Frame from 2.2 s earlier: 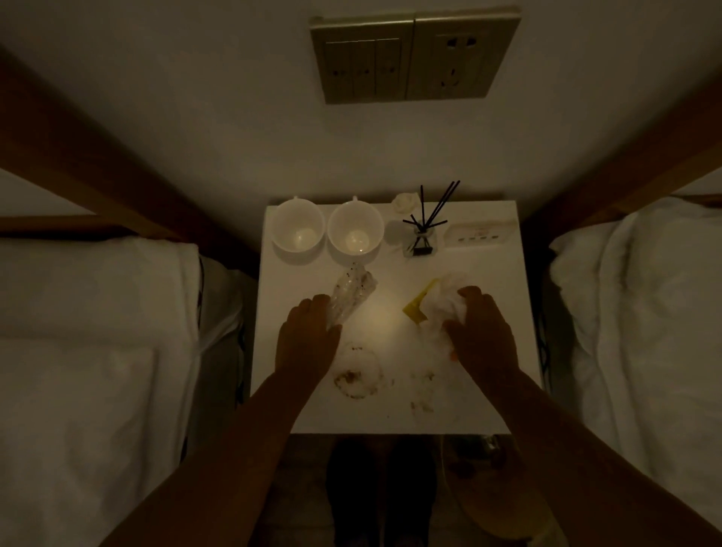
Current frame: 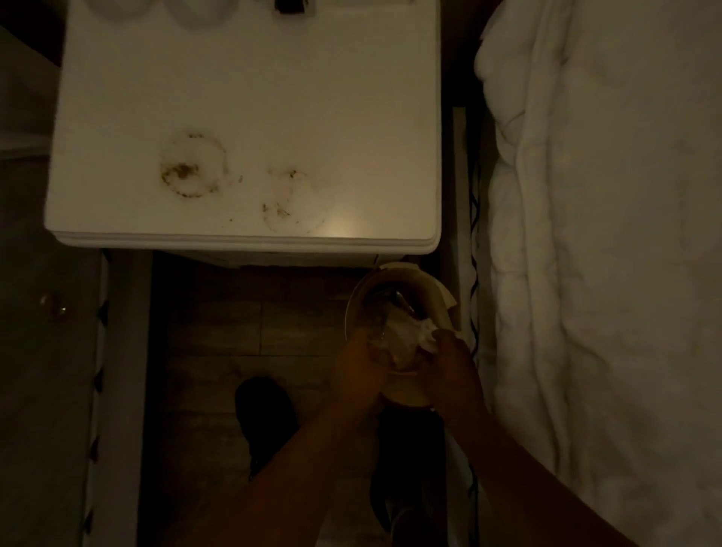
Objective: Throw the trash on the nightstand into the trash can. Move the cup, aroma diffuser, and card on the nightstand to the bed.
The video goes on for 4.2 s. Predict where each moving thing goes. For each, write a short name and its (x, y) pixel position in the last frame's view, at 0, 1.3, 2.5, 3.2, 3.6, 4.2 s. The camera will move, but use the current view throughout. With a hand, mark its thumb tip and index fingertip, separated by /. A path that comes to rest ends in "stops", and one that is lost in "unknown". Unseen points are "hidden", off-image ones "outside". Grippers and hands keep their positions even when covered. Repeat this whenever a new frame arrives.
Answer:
white cup: (117, 6) (117, 6) outside outside outside outside
white cup: (201, 10) (201, 10) outside (5, 94) outside outside

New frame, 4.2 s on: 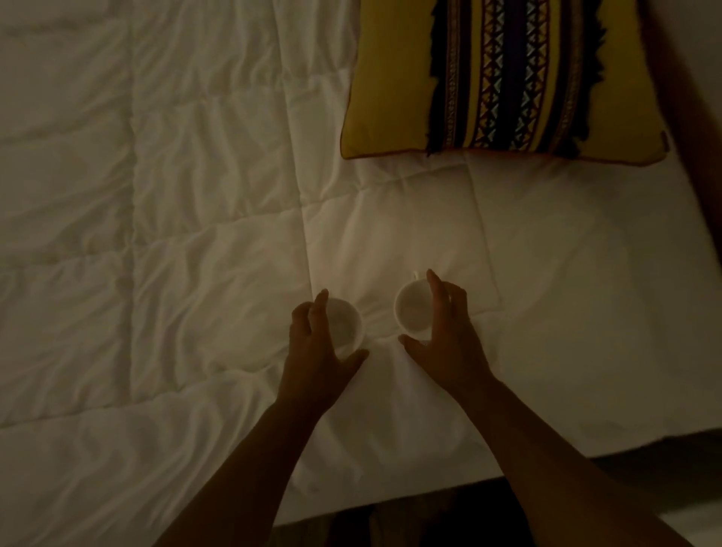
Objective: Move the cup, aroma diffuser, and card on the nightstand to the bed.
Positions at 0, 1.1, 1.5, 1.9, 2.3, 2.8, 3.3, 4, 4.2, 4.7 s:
white cup: (336, 326) hidden hidden hidden hidden hidden hidden (351, 334) stops
reed aroma diffuser with white flower: outside outside outside outside outside outside outside (516, 301) (498, 287) (502, 295)
white no-smoking card: outside outside outside outside outside outside outside (578, 306) (549, 293) (558, 294)
left hand: (372, 354)/(324, 290) outside outside outside outside outside outside (530, 317)/(519, 289) (513, 298)/(490, 263) (511, 322)/(487, 284)
right hand: (396, 337)/(432, 270) outside outside outside outside outside outside (576, 323)/(578, 273) (549, 305)/(545, 258) (568, 317)/(575, 263)

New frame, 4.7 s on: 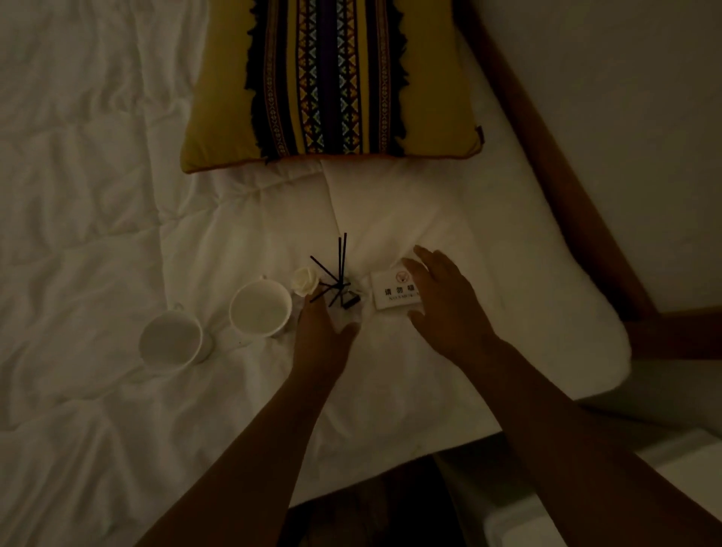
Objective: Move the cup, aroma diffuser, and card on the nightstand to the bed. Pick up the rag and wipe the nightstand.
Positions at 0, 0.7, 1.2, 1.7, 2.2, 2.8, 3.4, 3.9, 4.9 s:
left hand: (360, 319)/(336, 284) outside unknown
right hand: (410, 307)/(409, 254) outside unknown

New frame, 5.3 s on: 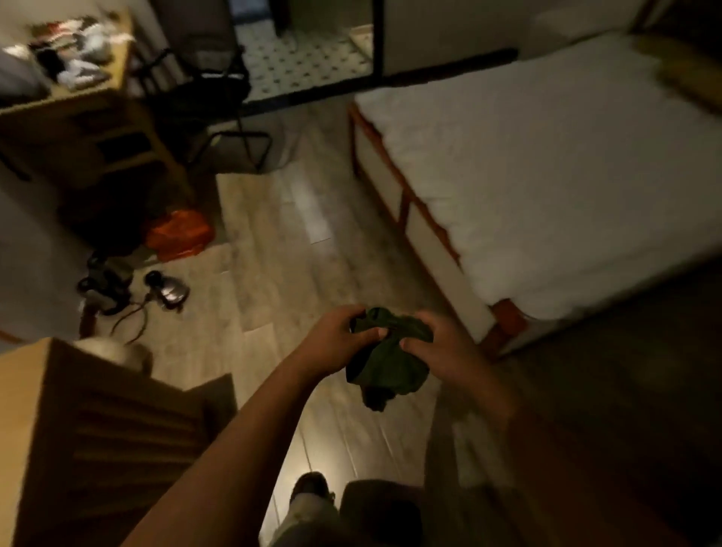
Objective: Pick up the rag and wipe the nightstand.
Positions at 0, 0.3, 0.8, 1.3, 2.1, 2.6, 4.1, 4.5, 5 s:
dark green rag: (387, 355) (576, 327) outside outside outside outside outside outside outside
left hand: (384, 329)/(379, 330) (606, 297)/(595, 298) outside outside outside outside outside outside outside
right hand: (398, 339)/(399, 323) (610, 314)/(617, 305) outside outside outside outside outside outside outside

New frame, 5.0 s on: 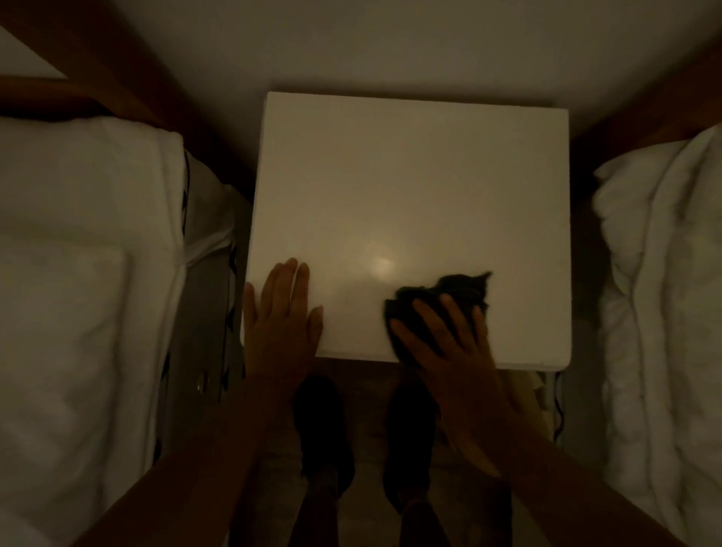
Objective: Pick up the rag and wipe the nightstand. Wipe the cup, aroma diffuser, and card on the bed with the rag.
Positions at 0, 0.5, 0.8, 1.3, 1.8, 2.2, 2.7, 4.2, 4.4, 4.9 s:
dark green rag: (435, 317) (557, 368) (434, 420) (9, 500) outside outside outside outside outside outside
left hand: (316, 307)/(300, 269) (352, 334)/(309, 297) (325, 373)/(317, 351) outside/(13, 460) outside outside outside outside outside outside
right hand: (427, 355)/(401, 319) (559, 411)/(551, 362) (429, 446)/(420, 394) outside outside outside outside outside outside outside

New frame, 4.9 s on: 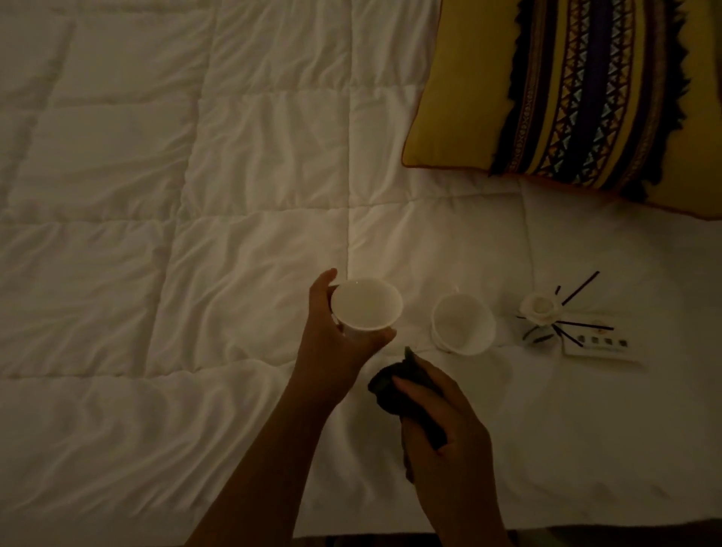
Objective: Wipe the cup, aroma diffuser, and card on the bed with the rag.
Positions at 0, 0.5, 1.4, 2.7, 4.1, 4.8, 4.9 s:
white cup: (463, 324) (463, 324) (469, 330) (455, 350) (468, 334) (461, 319) (465, 319)
dark green rag: (408, 400) (449, 413) (525, 434) (467, 401) (501, 447) (529, 465) (540, 470)
left hand: (393, 336)/(338, 271) (392, 342)/(330, 286) (501, 350)/(464, 308) (436, 338)/(447, 328) (503, 362)/(442, 297) (487, 348)/(437, 285) (485, 355)/(444, 291)
right hand: (401, 410)/(392, 372) (439, 416)/(437, 378) (511, 437)/(513, 394) (448, 442)/(446, 394) (477, 450)/(492, 409) (512, 476)/(512, 434) (522, 479)/(524, 438)

